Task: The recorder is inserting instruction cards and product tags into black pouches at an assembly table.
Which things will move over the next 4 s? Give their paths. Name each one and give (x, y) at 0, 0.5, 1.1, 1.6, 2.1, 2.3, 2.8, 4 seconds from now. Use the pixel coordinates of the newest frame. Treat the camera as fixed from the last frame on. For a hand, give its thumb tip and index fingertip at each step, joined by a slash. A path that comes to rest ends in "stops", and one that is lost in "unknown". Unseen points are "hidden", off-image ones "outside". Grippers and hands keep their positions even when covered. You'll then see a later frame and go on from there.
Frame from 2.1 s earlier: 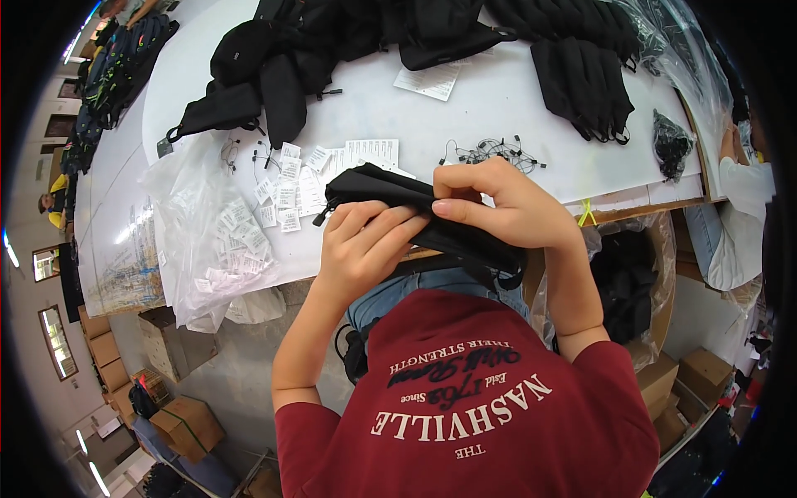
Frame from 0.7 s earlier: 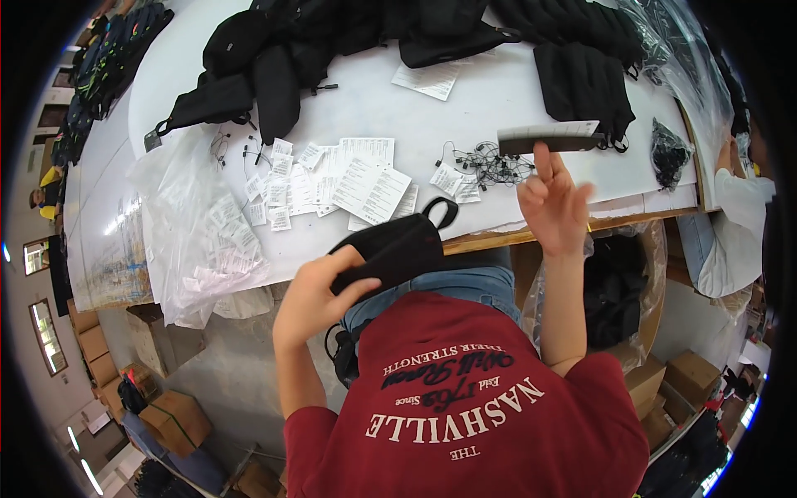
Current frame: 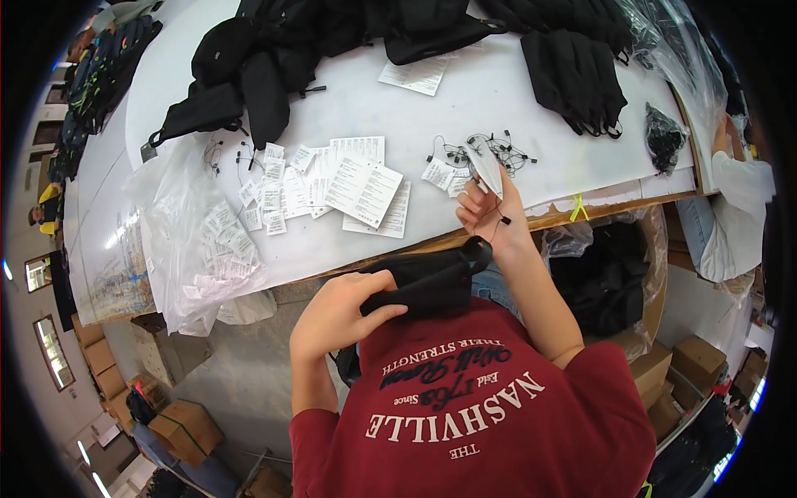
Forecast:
black zippered pouch: (421, 284) (418, 285) (419, 282) (403, 266) (357, 201) (325, 210) (376, 215) (366, 214)
folded black and white tag card: (486, 171) (470, 156) hidden hidden hidden hidden hidden hidden
left hand: (403, 311)/(386, 295) (402, 312)/(388, 295) (409, 289)/(404, 277) (303, 153)/(295, 147) (312, 217)/(292, 171) (344, 222)/(352, 187) (385, 224)/(388, 190) (344, 213)/(357, 192)
right hand: (493, 159)/(478, 176) (484, 148)/(471, 163) (436, 286)/(448, 273) (451, 278)/(460, 264) (425, 228)/(434, 212) (416, 221)/(418, 214) (439, 187)/(417, 164) (433, 237)/(395, 208)

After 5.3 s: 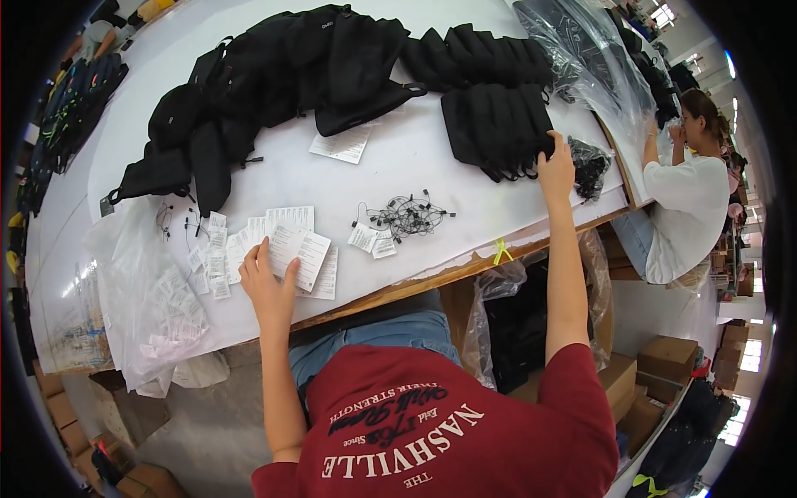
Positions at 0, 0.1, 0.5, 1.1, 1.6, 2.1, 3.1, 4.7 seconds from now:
folded black and white tag card: (300, 254) (298, 255) (306, 264) (319, 286) (327, 285) (319, 294) (329, 295) (337, 264)
black tag string: hidden hidden hidden (376, 215) (416, 178) (339, 275) (328, 276) (361, 244)
left hand: (296, 264)/(263, 241) (292, 261)/(265, 246) (290, 268)/(277, 274) (323, 288)/(304, 277) (351, 298)/(312, 265) (327, 291)/(317, 289) (312, 252)/(311, 249) (318, 223)/(312, 208)
right hand: (544, 153)/(550, 133) (545, 151)/(552, 131) (392, 200)/(394, 190) (381, 226)/(384, 221) (419, 167)/(422, 166) (345, 280)/(348, 272) (344, 292)/(350, 291) (363, 253)/(366, 254)

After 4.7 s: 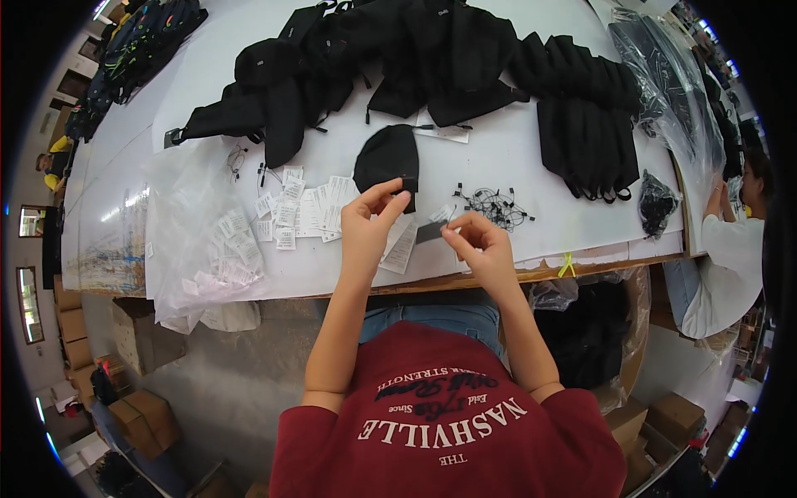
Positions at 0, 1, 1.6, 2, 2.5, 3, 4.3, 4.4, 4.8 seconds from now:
black zippered pouch: (387, 159) (413, 194) (406, 199) (406, 199) (406, 199) (414, 213) (414, 273) (420, 276) (425, 300)
folded black and white tag card: (415, 240) (410, 267) (430, 253) (430, 259) (434, 258) (469, 271) (505, 321) (521, 301) (437, 274)
black tag string: (445, 227) (418, 255) (426, 245) (429, 245) (430, 249) (451, 286) hidden hidden hidden
left hand: (407, 196)/(402, 181) (408, 255)/(408, 245) (413, 251)/(413, 248) (419, 253)/(415, 250) (423, 253)/(420, 253) (444, 288)/(441, 282) (396, 282)/(403, 269) (395, 282)/(398, 271) (430, 315)/(432, 296)
right hand: (445, 236)/(447, 238) (423, 262)/(423, 255) (443, 246)/(442, 238) (437, 241)/(437, 247) (435, 246)/(440, 249) (453, 229)/(440, 227) (467, 230)/(471, 241) (510, 198)/(504, 216) (424, 238)/(434, 245)

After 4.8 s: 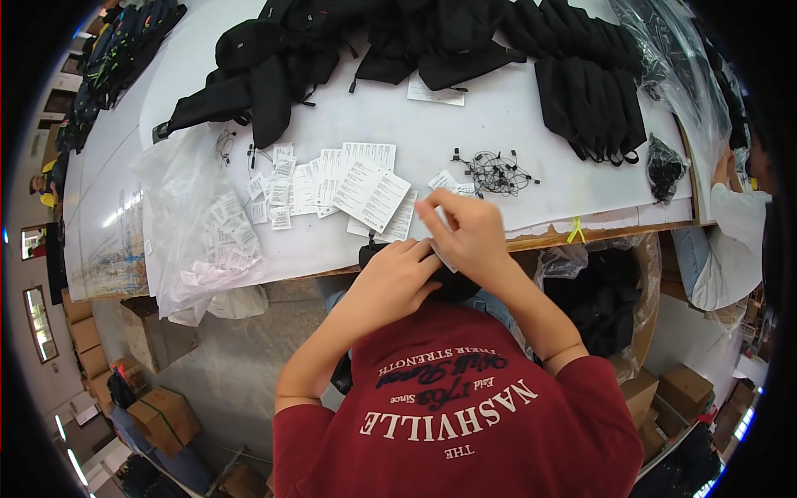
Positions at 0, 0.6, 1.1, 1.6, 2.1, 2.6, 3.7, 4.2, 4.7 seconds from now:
black zippered pouch: (430, 271) (443, 273) (438, 277) (447, 278) (464, 276) (463, 265) (395, 192) (445, 228) (389, 188)
folded black and white tag card: (441, 243) (454, 238) (521, 197) (509, 210) hidden hidden hidden hidden hidden
left hand: (435, 287)/(436, 267) (431, 294)/(429, 276) (419, 303)/(413, 288) (425, 304)/(419, 289) (451, 300)/(450, 287) (443, 191)/(438, 180) (385, 209)/(386, 188) (432, 239)/(437, 222) (367, 185)/(389, 173)
right hand: (425, 205)/(435, 213) (462, 241)/(460, 225) (521, 197)/(504, 205) (518, 192)/(510, 201) (469, 289)/(479, 281) (486, 293)/(492, 280) (484, 209)/(458, 207) (484, 180)/(495, 169) (439, 274)/(443, 259)

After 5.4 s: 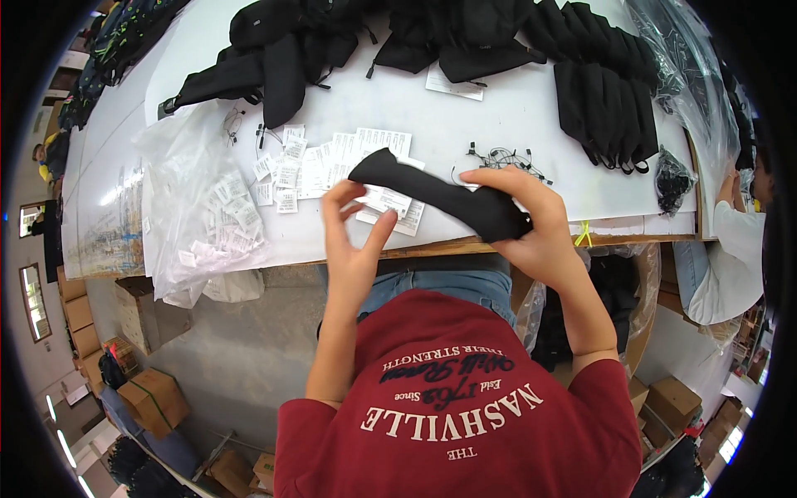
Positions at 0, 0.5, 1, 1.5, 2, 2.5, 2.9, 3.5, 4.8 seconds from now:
black zippered pouch: (438, 194) (482, 234) (691, 110) (645, 122) stops
folded black and white tag card: (389, 194) (389, 194) (389, 194) (385, 182) (382, 185) (404, 200) (422, 206) (411, 194) (410, 206)
black tag string: hidden hidden hidden hidden (457, 178) (449, 179) (451, 180) (442, 207) (436, 216)
left hand: (387, 213)/(362, 178) (414, 264)/(411, 222) (360, 186)/(330, 158) (366, 192)/(344, 166) (369, 200)/(361, 187) (413, 217)/(394, 184) (444, 230)/(411, 181) (428, 199)/(420, 182) (429, 210)/(412, 188)
right hand: (479, 226)/(467, 182) (503, 249)/(488, 222) (685, 135)/(696, 122) (645, 152)/(648, 126) (587, 138)/(593, 126) (451, 188)/(460, 184) (460, 190)/(464, 189) (451, 209)/(450, 179) (438, 222)/(447, 216)

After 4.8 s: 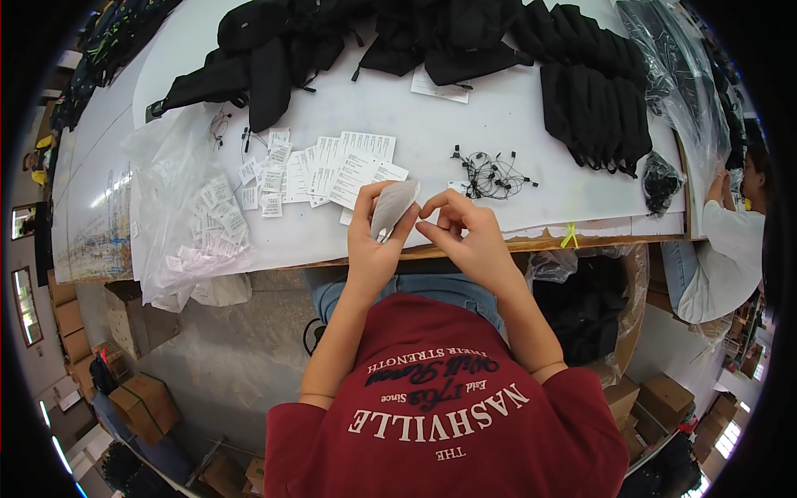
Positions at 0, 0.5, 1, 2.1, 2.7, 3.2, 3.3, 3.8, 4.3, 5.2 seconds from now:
black zippered pouch: hidden hidden hidden hidden (318, 98) (335, 162) (336, 161) (335, 172) (340, 179) (340, 179)
folded black and white tag card: (394, 208) (400, 210) (402, 216) (424, 187) (512, 147) (502, 145) (471, 157) (414, 207) (422, 216) (424, 211)
black tag string: (420, 218) (430, 199) (431, 199) (441, 185) (537, 138) (519, 124) (495, 142) (387, 223) (376, 226) (406, 236)
left hand: (413, 212)/(396, 190) (418, 215)/(409, 198) (416, 215)/(413, 207) (391, 149)/(376, 138) (278, 102)/(286, 84) (396, 214)/(414, 192) (400, 215)/(416, 194) (379, 233)/(376, 229) (350, 227)/(349, 222) (405, 247)/(408, 235)
right hand: (422, 224)/(431, 217) (434, 211)/(438, 204) (437, 210)/(442, 202) (448, 189)/(456, 195) (544, 133)/(535, 139) (530, 142)/(517, 142) (495, 161)/(484, 162) (397, 234)/(394, 225) (418, 233)/(413, 220) (415, 257)/(422, 250)

